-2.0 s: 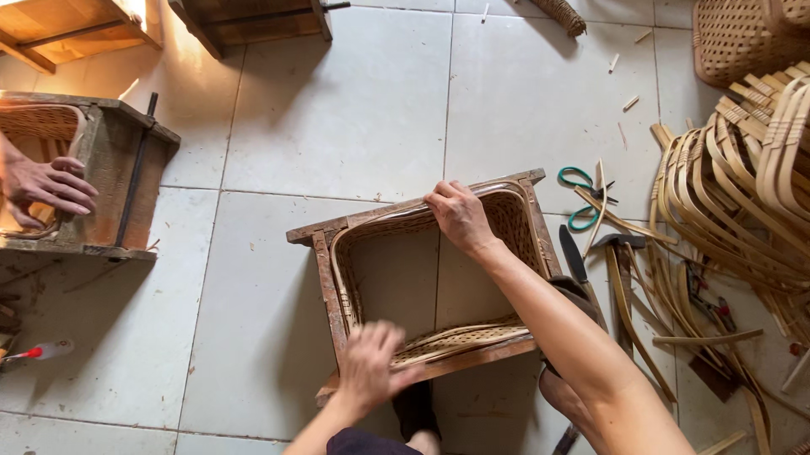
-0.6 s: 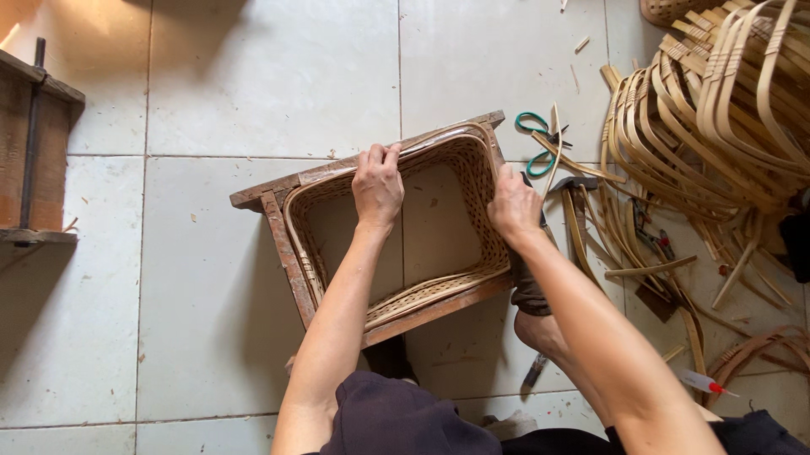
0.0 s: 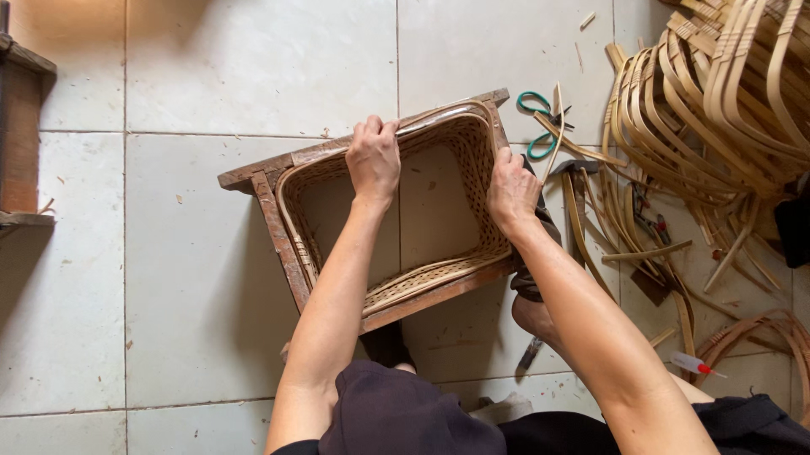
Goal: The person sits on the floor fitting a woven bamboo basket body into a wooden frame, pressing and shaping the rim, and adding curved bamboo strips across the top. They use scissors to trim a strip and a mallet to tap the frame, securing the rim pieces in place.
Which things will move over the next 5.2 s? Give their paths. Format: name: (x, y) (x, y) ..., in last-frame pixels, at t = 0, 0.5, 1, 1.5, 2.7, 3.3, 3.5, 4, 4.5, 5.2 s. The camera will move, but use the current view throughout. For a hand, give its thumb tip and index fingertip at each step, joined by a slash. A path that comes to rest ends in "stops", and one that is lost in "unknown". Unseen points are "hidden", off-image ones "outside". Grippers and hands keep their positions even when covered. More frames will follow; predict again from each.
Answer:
wooden frame with woven basket: (386, 215) (385, 215) (382, 213) (382, 215) (402, 223) (408, 219) (409, 220) (409, 227) (395, 225) (397, 237)
bamboo rim hoop: (373, 139) (385, 182) (384, 195) (383, 194) (391, 177) (400, 193) (400, 192) (388, 176) (376, 176) (376, 189)
left hand: (390, 122)/(398, 117) (408, 176)/(407, 175) (404, 191)/(404, 190) (401, 192)/(403, 188) (290, 200)/(276, 195) (301, 215)/(270, 219) (301, 215)/(271, 220) (318, 208)/(284, 182) (422, 172)/(391, 107) (411, 186)/(386, 127)
right hand: (510, 170)/(507, 165) (504, 171)/(504, 163) (498, 167)/(499, 161) (501, 181)/(504, 170) (417, 169)/(418, 141) (381, 200)/(393, 203) (380, 199)/(392, 202) (363, 185)/(373, 189) (497, 277)/(489, 249) (494, 296)/(487, 268)

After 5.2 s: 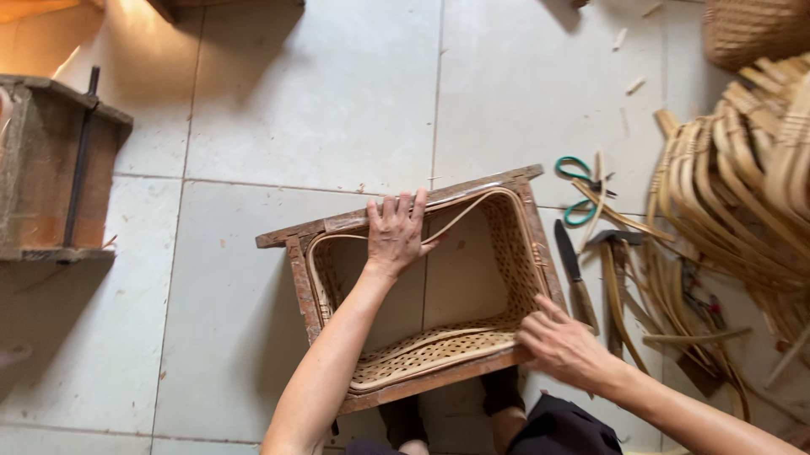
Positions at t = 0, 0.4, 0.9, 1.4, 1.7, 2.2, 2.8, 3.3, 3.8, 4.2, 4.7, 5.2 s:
wooden frame with woven basket: (421, 291) (432, 299) (438, 299) (437, 307) (430, 311) (422, 308) (422, 312) (424, 309) (420, 313) (419, 307) (404, 300) (405, 299)
bamboo rim hoop: (405, 243) (409, 252) (411, 258) (410, 257) (405, 259) (402, 259) (400, 255) (404, 251) (402, 245) (404, 236) (393, 232) (393, 232)
left hand: (440, 241)/(420, 185) (443, 250)/(413, 194) (448, 254)/(417, 198) (443, 254)/(415, 201) (441, 255)/(411, 204) (436, 257)/(410, 206) (439, 252)/(409, 215) (442, 247)/(413, 206) (436, 246)/(411, 214) (442, 262)/(423, 216) (446, 352)/(445, 341) (447, 351)/(445, 341)
right hand: (517, 366)/(512, 334) (426, 388)/(434, 369) (419, 402)/(424, 384) (414, 397)/(426, 377) (412, 394)/(425, 377) (409, 388)/(418, 375) (406, 390)/(416, 374) (407, 397)/(417, 378) (402, 395)/(410, 375) (455, 369)/(459, 350) (533, 343)/(544, 323) (535, 343)/(543, 329)

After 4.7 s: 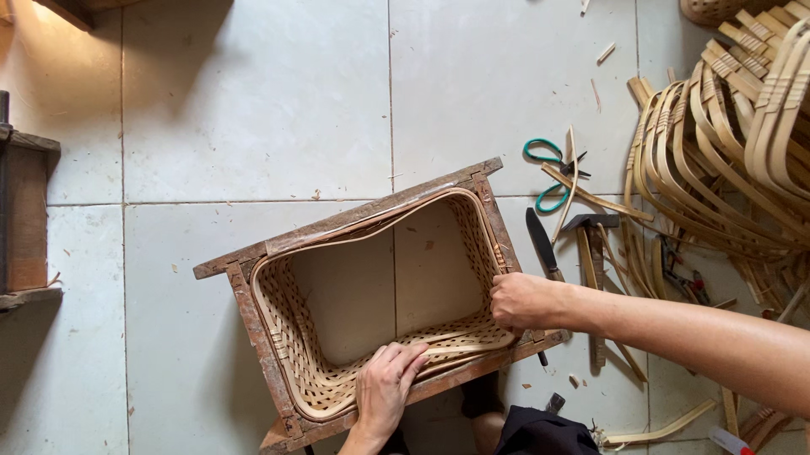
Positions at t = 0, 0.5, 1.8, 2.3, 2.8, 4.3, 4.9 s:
wooden frame with woven basket: (382, 303) (382, 303) (418, 292) (418, 291) (418, 290) (341, 239) (332, 269)
bamboo rim hoop: (361, 235) (360, 236) (393, 227) (394, 225) (393, 225) (345, 168) (365, 208)
curved bamboo strip: (595, 288) (595, 288) (595, 288) (595, 288) (595, 288) (595, 288) (616, 317)
left hand: (424, 359)/(423, 346) (424, 358)/(422, 346) (453, 387)/(445, 344) (449, 384)/(444, 350) (451, 384)/(444, 346) (382, 333)/(383, 292) (424, 388)/(409, 356)
right hand: (516, 336)/(526, 315) (518, 337)/(525, 322) (291, 336)/(304, 338) (294, 333)/(321, 327) (284, 329)/(310, 327) (500, 351)/(500, 351) (571, 277)/(576, 270)

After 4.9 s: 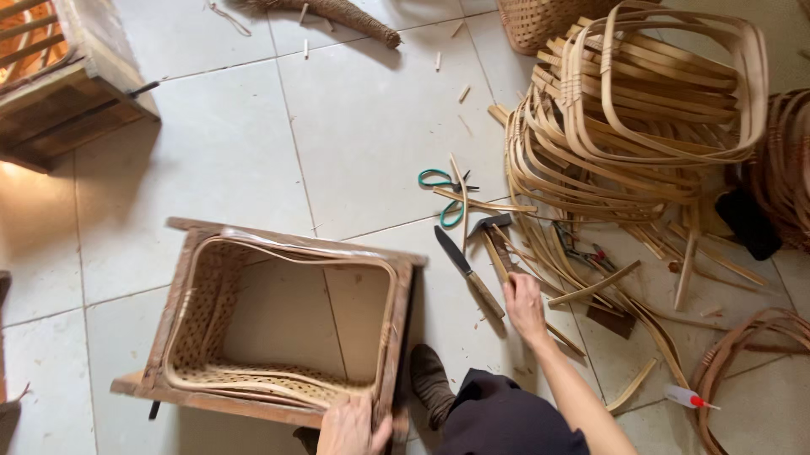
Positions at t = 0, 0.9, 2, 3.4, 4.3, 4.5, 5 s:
wooden frame with woven basket: (281, 322) (310, 338) (314, 334) (318, 335) (288, 355) stops
bamboo rim hoop: (301, 262) (338, 272) (340, 266) (343, 265) hidden hidden hidden
hammer with wooden handle: (504, 257) (525, 243) (471, 350) hidden (488, 370) stops
curved bamboo strip: (532, 301) (503, 262) (445, 313) stops
long flat bamboo strip: hidden hidden hidden (588, 275) (333, 303) (334, 302) (354, 294)
left hand: (388, 416)/(369, 389) (408, 376)/(405, 355) (410, 375)/(406, 358) (419, 378)/(405, 338) (385, 322)/(385, 304) (385, 323)/(385, 305) (379, 313)/(390, 305)
right hand: (504, 278)/(508, 271) (508, 232)/(534, 226) (482, 349)/(480, 332) (630, 300)/(638, 307) (230, 272)/(248, 265) (240, 270)/(256, 262) (287, 250)/(282, 241)

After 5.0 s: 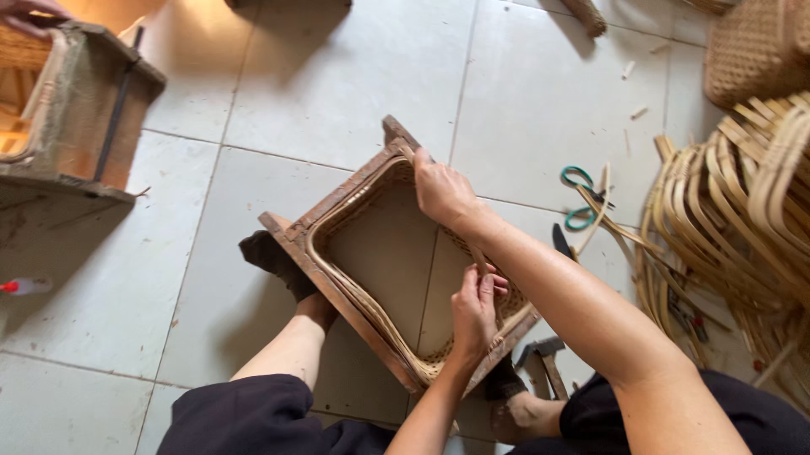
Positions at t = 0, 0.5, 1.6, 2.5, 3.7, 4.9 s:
black-bladed knife with wooden handle: (563, 246) (563, 246) hidden (557, 276) (426, 136) (402, 117)
left hand: (490, 274)/(498, 272) (479, 270)/(487, 276) (494, 270)/(498, 268) (204, 226)/(187, 182) (363, 232)/(364, 196) (365, 216)/(370, 201)
right hand: (426, 178)/(426, 168) (410, 217)/(408, 190) (423, 178)/(425, 173) (545, 251)/(542, 241) (393, 181)/(391, 175) (374, 193)/(390, 187)

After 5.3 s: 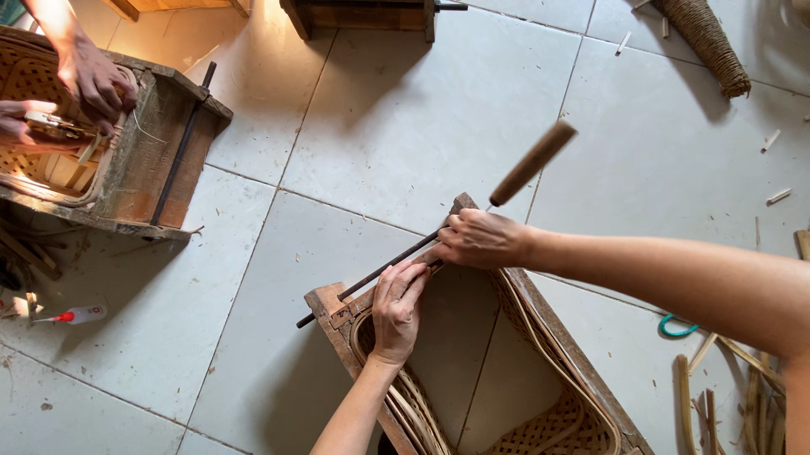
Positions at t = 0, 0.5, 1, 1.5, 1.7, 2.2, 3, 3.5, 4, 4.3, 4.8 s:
wooden frame with woven basket: (475, 379) (473, 371) (471, 371) (473, 374) (471, 376) (476, 376) (484, 376) (481, 371) (481, 359) (444, 338) (471, 383)
black-bladed knife with wooden handle: (491, 205) (481, 190) (506, 216) (518, 201) (531, 206) (526, 199) (478, 244) (448, 210) (658, 246) (615, 445) outside
left hand: (419, 283)/(427, 268) (414, 284)/(427, 271) (376, 312)/(370, 295) (366, 329)/(394, 299) (369, 332)/(394, 299) (386, 319)/(391, 296) (383, 319)/(388, 292) (383, 322)/(388, 294) (373, 313)/(381, 283) (356, 294)/(365, 265) (443, 374)/(471, 348)
right hand: (449, 250)/(456, 240) (440, 262)/(464, 245) (457, 245)/(474, 242) (473, 239)/(483, 233) (482, 239)/(482, 234) (449, 247)/(447, 232) (422, 271)/(431, 266) (401, 286)/(424, 276) (591, 207)/(594, 209) (625, 377)/(620, 380) outside

